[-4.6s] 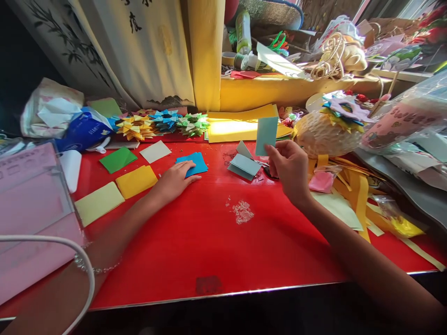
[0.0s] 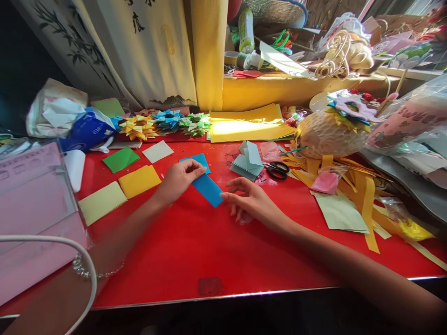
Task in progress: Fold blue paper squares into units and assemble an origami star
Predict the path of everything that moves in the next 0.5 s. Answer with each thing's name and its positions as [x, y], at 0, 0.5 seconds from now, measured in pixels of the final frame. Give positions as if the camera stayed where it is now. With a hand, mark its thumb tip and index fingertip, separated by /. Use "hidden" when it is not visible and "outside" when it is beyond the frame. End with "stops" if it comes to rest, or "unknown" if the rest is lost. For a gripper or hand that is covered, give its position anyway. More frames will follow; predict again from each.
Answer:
bright blue paper square: [207, 189] [243, 173]
left hand: [208, 168]/[204, 174] [199, 175]/[199, 169]
right hand: [226, 196]/[225, 194] [253, 180]/[254, 172]

